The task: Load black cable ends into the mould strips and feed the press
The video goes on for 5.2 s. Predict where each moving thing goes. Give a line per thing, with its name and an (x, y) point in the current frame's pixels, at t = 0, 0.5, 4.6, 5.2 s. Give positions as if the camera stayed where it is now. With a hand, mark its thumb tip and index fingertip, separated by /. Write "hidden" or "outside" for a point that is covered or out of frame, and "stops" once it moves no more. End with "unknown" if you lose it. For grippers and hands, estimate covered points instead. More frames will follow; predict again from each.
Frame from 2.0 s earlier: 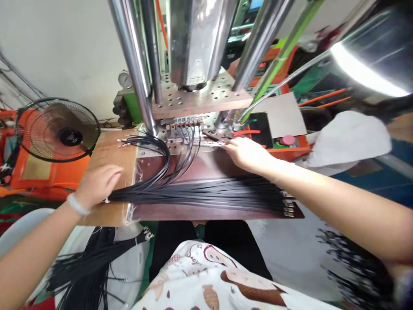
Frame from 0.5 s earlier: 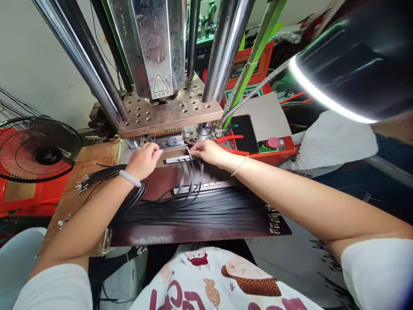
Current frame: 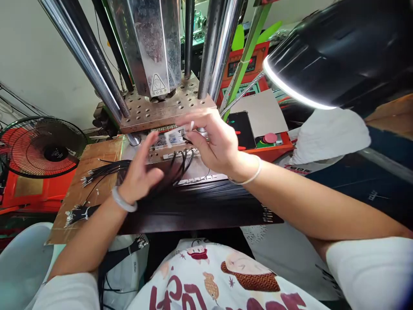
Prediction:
red-cased smartphone: hidden hidden (298, 151) (203, 187)
small bunch of black cables: (176, 171) (186, 166) hidden hidden
left hand: (169, 166)/(172, 151) (164, 144)/(177, 163) unknown
right hand: (190, 134)/(184, 136) (250, 159)/(242, 156) (304, 159)/(321, 128) (216, 256)/(205, 218)

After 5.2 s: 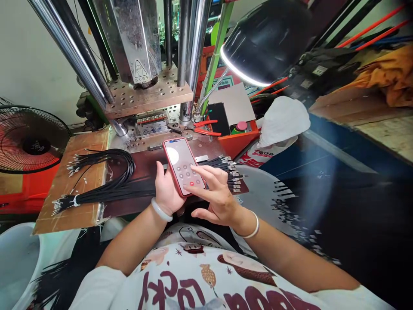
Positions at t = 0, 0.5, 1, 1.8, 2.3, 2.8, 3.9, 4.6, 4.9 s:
red-cased smartphone: (184, 166) (216, 179) (214, 156) (211, 133) (211, 133) (211, 133) (211, 132) (211, 136) (211, 136)
small bunch of black cables: (210, 165) (210, 165) (210, 165) (210, 165) (210, 153) (212, 156) (201, 165) stops
left hand: (158, 161)/(184, 153) (191, 166)/(215, 170) (138, 179)/(146, 180) (169, 183)/(162, 181) (207, 166)/(195, 169) (203, 164)/(197, 167) (193, 109)/(198, 118) (188, 129)/(189, 131) (173, 176)/(169, 172)
right hand: (193, 217)/(184, 190) (223, 149)/(216, 157) unknown

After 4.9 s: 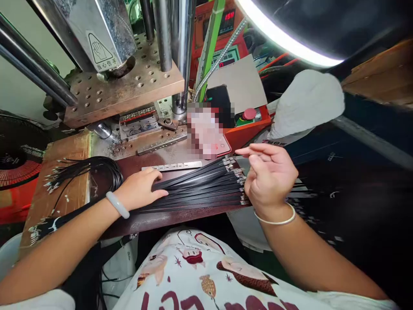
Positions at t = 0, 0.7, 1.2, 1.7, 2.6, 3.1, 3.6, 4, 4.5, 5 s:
small bunch of black cables: (197, 173) (198, 168) (192, 179) (172, 171) (144, 161) (173, 197) (176, 197) (179, 201) (178, 198) (181, 200)
left hand: (164, 190)/(160, 183) (198, 182)/(185, 183) (192, 191)/(188, 197) (172, 179)/(178, 175) (158, 156)/(160, 152) (148, 165)/(156, 162) (157, 175)/(167, 169) (158, 174)/(164, 178) (159, 175)/(165, 178) (163, 175)/(165, 181)
right hand: (251, 152)/(253, 145) (270, 163)/(272, 155) (204, 177)/(195, 169) unknown

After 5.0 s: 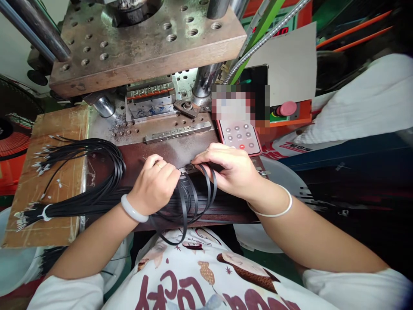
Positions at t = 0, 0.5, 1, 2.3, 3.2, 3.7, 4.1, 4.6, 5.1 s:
small bunch of black cables: (189, 200) (186, 203) (179, 202) (183, 205) (183, 204) (181, 205) (181, 205) stops
left hand: (176, 172)/(176, 178) (164, 168)/(169, 168) (154, 162)/(164, 156) (155, 161)/(163, 159) (155, 162)/(164, 159) stops
right hand: (199, 165)/(194, 168) (199, 168)/(193, 173) (201, 170)/(193, 177) (208, 165)/(199, 170) (209, 167)/(200, 173) (208, 169)/(198, 174) (208, 169)/(198, 174) (209, 170)/(197, 174) (209, 159)/(199, 164)

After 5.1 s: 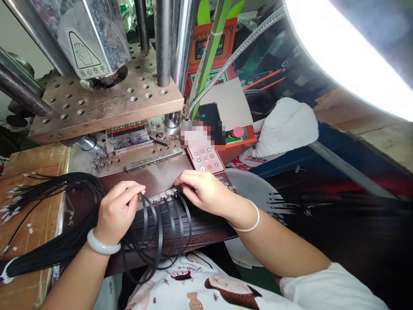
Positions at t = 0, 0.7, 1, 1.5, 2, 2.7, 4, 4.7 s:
right hand: (184, 184)/(176, 190) (184, 185)/(177, 191) (184, 185)/(176, 191) (184, 185)/(177, 192) (183, 186)/(177, 192) (183, 186)/(176, 192) (181, 185)/(175, 188) (154, 191)/(155, 195)

